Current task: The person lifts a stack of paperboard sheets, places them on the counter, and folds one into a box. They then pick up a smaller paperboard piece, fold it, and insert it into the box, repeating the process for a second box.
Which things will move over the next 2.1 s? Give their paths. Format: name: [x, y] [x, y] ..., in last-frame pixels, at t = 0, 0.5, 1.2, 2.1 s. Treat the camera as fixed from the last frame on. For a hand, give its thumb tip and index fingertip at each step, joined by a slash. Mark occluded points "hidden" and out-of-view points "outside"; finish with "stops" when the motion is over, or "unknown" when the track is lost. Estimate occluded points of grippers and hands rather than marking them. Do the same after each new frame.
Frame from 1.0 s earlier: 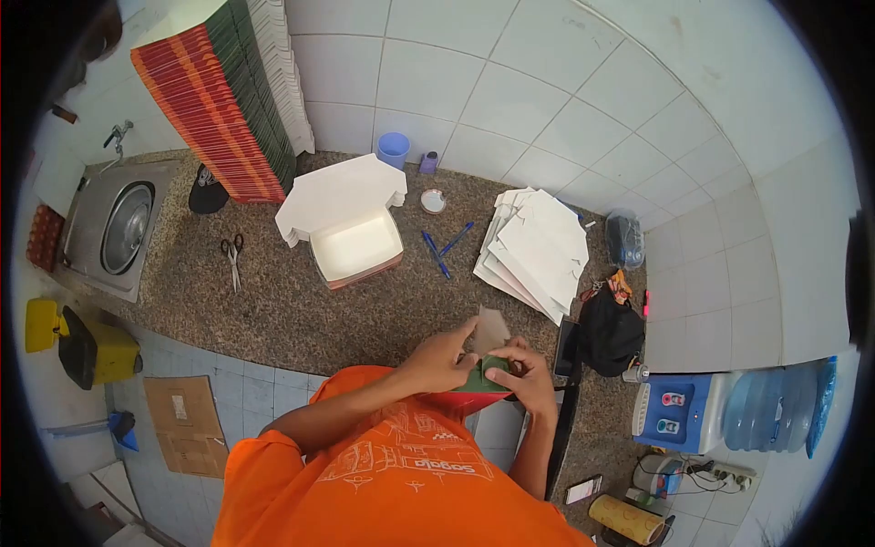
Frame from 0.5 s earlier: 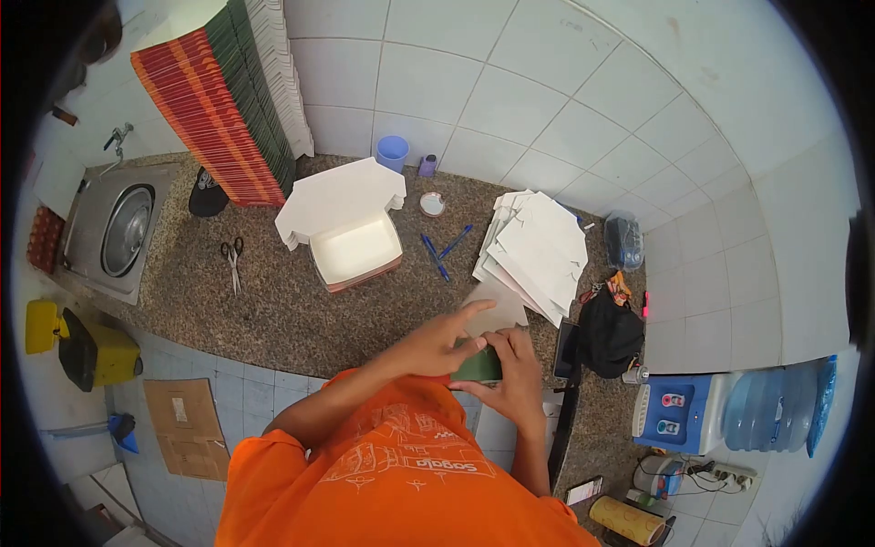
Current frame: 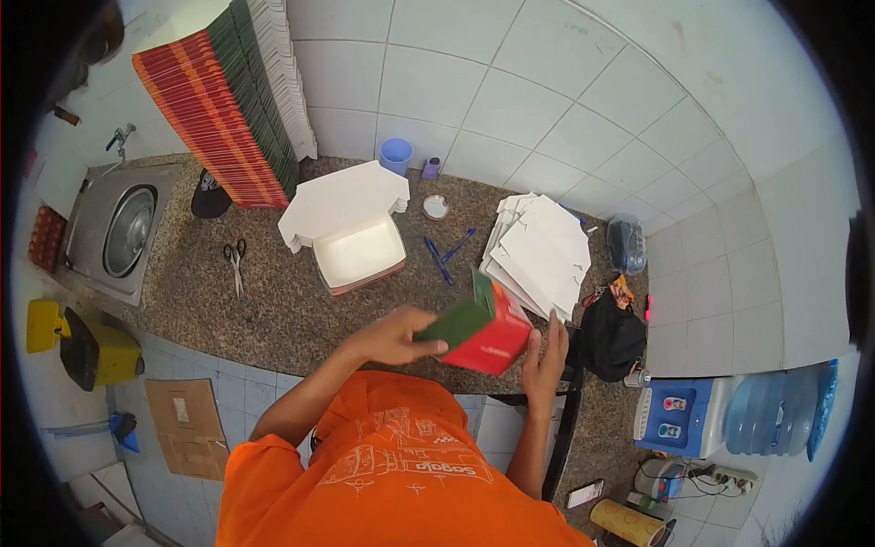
red and green paperboard box: [481, 328] [457, 376] [472, 296] [482, 351]
left hand: [446, 350]/[446, 341] [459, 369]/[461, 380] [471, 313]/[472, 305] [445, 299]/[458, 288]
right hand: [535, 332]/[540, 318] [475, 376]/[469, 350] [450, 359]/[465, 345] [511, 337]/[528, 318]

